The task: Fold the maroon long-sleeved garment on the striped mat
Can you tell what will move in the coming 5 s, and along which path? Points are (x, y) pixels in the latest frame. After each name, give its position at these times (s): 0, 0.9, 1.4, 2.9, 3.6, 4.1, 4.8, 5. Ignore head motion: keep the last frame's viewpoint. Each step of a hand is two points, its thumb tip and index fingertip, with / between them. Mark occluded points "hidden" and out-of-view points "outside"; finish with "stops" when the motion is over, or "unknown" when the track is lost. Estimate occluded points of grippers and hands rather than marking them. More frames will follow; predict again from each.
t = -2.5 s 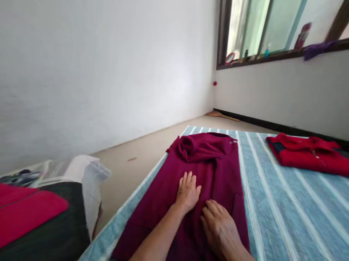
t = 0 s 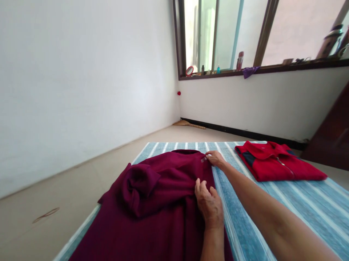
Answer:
left hand: (208, 189)/(206, 180) (196, 183)/(195, 176) (194, 179)/(194, 176) (197, 175)/(198, 172) (195, 179)/(195, 177) stops
right hand: (205, 155)/(207, 153) (206, 157)/(207, 155) (201, 172)/(202, 169) (203, 200)/(205, 182) (201, 198)/(204, 180) (200, 203)/(203, 183) stops

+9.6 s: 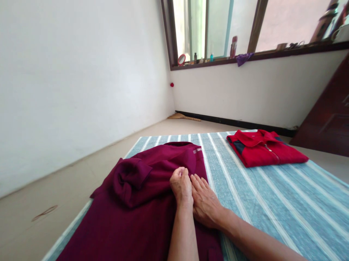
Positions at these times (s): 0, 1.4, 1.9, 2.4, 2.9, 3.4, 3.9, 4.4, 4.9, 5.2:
left hand: (185, 169)/(186, 167) (192, 169)/(193, 168) (190, 170)/(191, 167) (190, 169)/(191, 167) (190, 170)/(191, 168) (190, 169)/(191, 166) stops

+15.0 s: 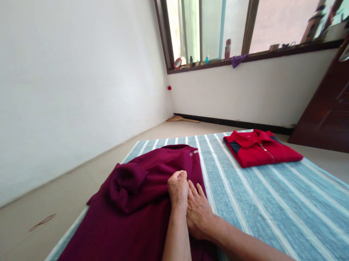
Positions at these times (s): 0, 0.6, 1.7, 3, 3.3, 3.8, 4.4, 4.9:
left hand: (184, 172)/(185, 171) (185, 173)/(186, 171) (183, 173)/(182, 172) (175, 214)/(179, 206) (175, 214)/(179, 207) (175, 214)/(179, 206) (176, 213)/(179, 206) (177, 214)/(179, 202)

